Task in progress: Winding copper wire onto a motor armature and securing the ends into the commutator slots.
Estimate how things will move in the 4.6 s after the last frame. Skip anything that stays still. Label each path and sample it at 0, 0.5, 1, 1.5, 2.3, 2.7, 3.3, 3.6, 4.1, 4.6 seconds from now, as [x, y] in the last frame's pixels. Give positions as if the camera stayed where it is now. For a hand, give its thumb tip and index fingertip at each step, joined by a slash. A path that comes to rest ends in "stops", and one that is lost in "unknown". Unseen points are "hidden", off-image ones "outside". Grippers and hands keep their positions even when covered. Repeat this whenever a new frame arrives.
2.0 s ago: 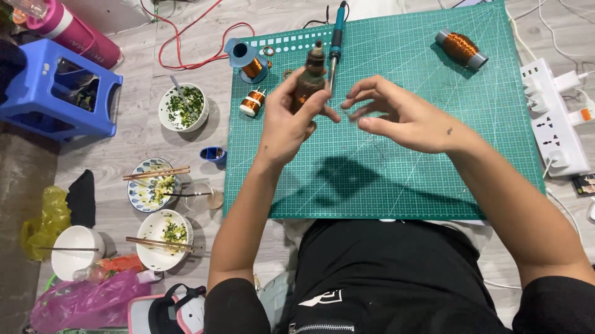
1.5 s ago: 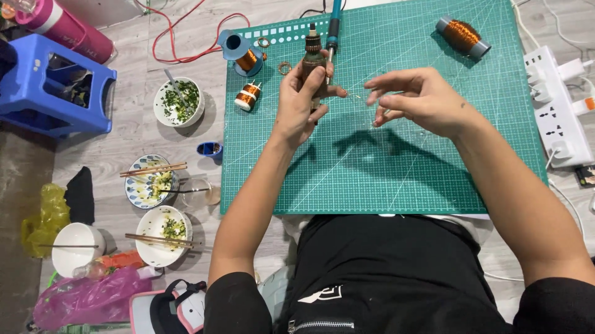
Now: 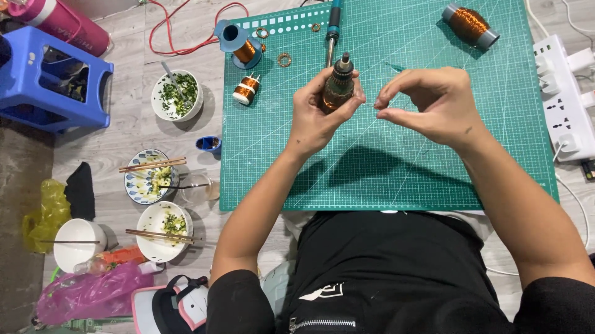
motor armature: [338, 88] [337, 101] [340, 100] [343, 101] [343, 100] [346, 101] [353, 98] [348, 96] [356, 96] [357, 95]
thin copper wire strand: [374, 105] [382, 121] [382, 115] [391, 111] [393, 113] [391, 125] [390, 117] [399, 122] [394, 121] [390, 111]
left hand: [362, 100]/[357, 73] [364, 119]/[358, 87] [369, 118]/[363, 86] [369, 122]/[363, 86] [368, 120]/[364, 92] [369, 122]/[366, 94] [370, 117]/[373, 89] [368, 115]/[370, 87] [374, 117]/[376, 89] [370, 103]/[374, 87]
right hand: [380, 114]/[387, 101] [391, 134]/[401, 119] [393, 114]/[396, 111] [393, 104]/[397, 103] [392, 115]/[401, 107] [392, 121]/[396, 113] [396, 118]/[404, 123] [409, 119]/[410, 111] [403, 123]/[402, 121] [400, 100]/[396, 103]

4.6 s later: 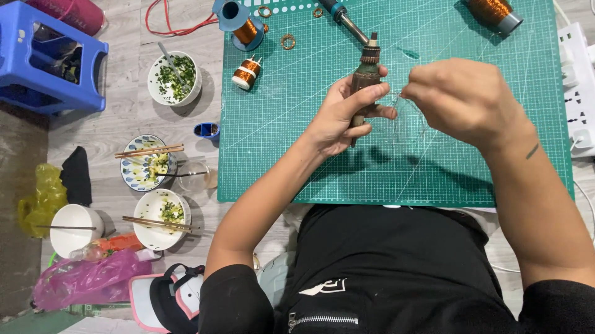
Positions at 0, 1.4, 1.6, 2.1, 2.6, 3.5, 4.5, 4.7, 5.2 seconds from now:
motor armature: [365, 82] [369, 88] [367, 87] [372, 86] [363, 81] [339, 69] [339, 69] [339, 68] [346, 72]
thin copper wire strand: [402, 100] [407, 115] [406, 114] [406, 109] [409, 111] [416, 84] [408, 73] [400, 76] [401, 79]
left hand: [380, 91]/[385, 73] [390, 111]/[391, 80] [388, 110]/[390, 81] [387, 97]/[392, 80] [380, 94]/[384, 71] [357, 76]/[358, 60] [358, 73]/[355, 59] [361, 77]/[358, 64] [367, 81]/[365, 63]
right hand: [413, 89]/[409, 91] [417, 119]/[418, 118] [416, 118]/[417, 115] [409, 110]/[411, 103] [416, 111]/[414, 108] [429, 92]/[426, 81] [423, 81]/[415, 68] [411, 84]/[399, 77] [410, 85]/[402, 78]

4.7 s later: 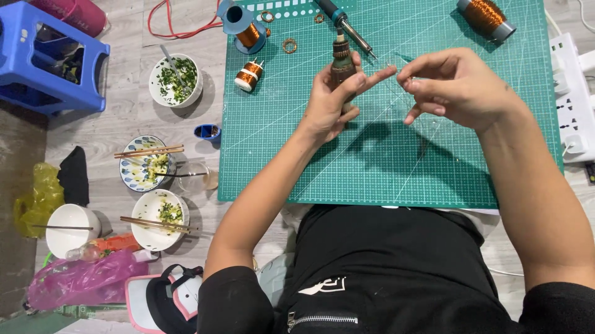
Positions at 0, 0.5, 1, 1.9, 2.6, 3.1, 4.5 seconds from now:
motor armature: [342, 70] [349, 73] [351, 72] [363, 76] [362, 72] [360, 67] [375, 87]
thin copper wire strand: [402, 78] [403, 81] [407, 74] [383, 90] [385, 82] [380, 82] [426, 152]
left hand: [363, 79]/[360, 65] [369, 82]/[368, 64] [373, 77]/[370, 65] [382, 90]/[379, 71] [376, 87]/[378, 59] [372, 84]/[371, 55] [368, 91]/[379, 76]
right hand: [412, 86]/[401, 79] [411, 87]/[404, 80] [422, 78]/[414, 69] [389, 91]/[389, 81] [393, 79]/[394, 77] [386, 81]/[389, 77] [394, 88]/[394, 84]

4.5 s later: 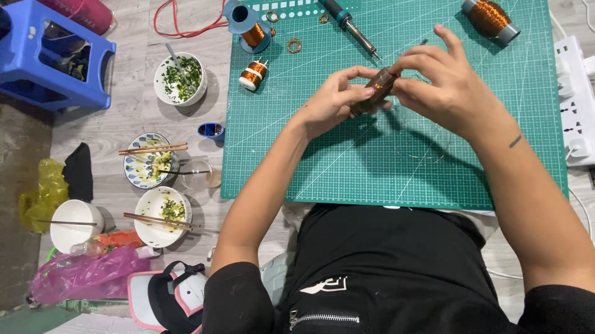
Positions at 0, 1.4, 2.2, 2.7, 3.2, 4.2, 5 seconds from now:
motor armature: [379, 88] [358, 80] [357, 80] [350, 77] stops
thin copper wire strand: [430, 153] [411, 68] [427, 94] [442, 58] [464, 72] [449, 96] [428, 109]
left hand: [372, 92]/[383, 77] [369, 74]/[373, 72] [370, 79]/[374, 76] [365, 75]/[368, 71] [370, 75]/[371, 68] [372, 79]/[373, 73] [367, 77]/[368, 70]
right hand: [398, 89]/[398, 85] [431, 67]/[429, 63] [460, 35]/[450, 23] [472, 22]/[486, 7] outside [584, 36]/[573, 69] [570, 35]/[551, 58]

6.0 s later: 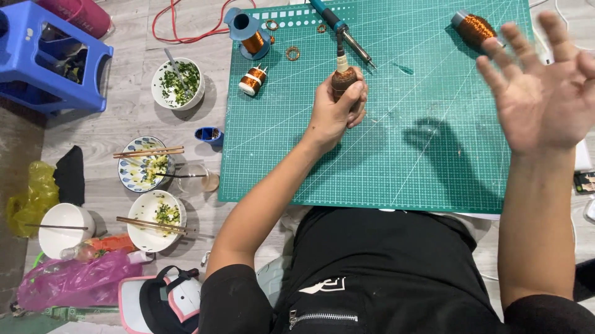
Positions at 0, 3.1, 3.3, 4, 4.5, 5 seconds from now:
motor armature: [345, 83] [240, 90] [268, 87] [310, 93] [320, 97] [326, 98]
thin copper wire strand: [390, 119] [306, 130] [334, 139] [416, 158] [435, 134] [433, 128]
left hand: [364, 86]/[362, 77] [264, 91]/[258, 85] [293, 98]/[287, 85] [330, 104]/[329, 93] [339, 109]/[338, 97] [343, 103]/[343, 100]

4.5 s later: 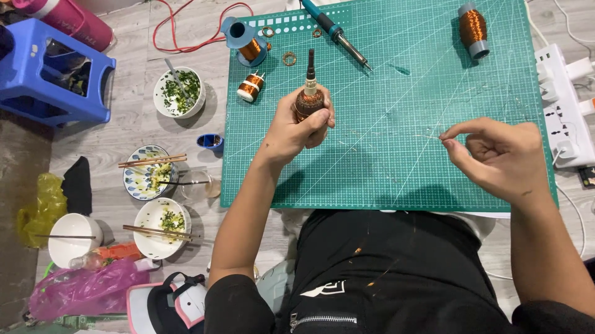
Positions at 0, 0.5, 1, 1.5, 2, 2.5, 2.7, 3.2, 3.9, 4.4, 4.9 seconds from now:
motor armature: [310, 104] [317, 104] [339, 102] [367, 89] [358, 87] [356, 82] [355, 82] [354, 90] [343, 83] [342, 84] [346, 86]
thin copper wire strand: [428, 136] [426, 129] [433, 124] [428, 129] [375, 96] [380, 95] [382, 91] [403, 111] [407, 90] [415, 80] [428, 80]
left hand: [329, 115]/[328, 103] [334, 109]/[334, 106] [353, 110]/[357, 106] [384, 101]/[381, 98] [375, 90]/[376, 87] [353, 75]/[370, 56] [353, 81]/[369, 56] [374, 95]/[377, 82] [363, 86]/[361, 77] [362, 83]/[359, 79] [366, 89]/[364, 79]
right hand: [447, 143]/[448, 135] [446, 133]/[450, 127] [451, 120]/[453, 115] [445, 119]/[438, 95] [382, 102]/[379, 91] [385, 94]/[388, 92] [388, 89]/[391, 87] [399, 87]/[397, 78] [438, 97]/[426, 73] [454, 74]/[446, 69] [481, 58]/[467, 48]

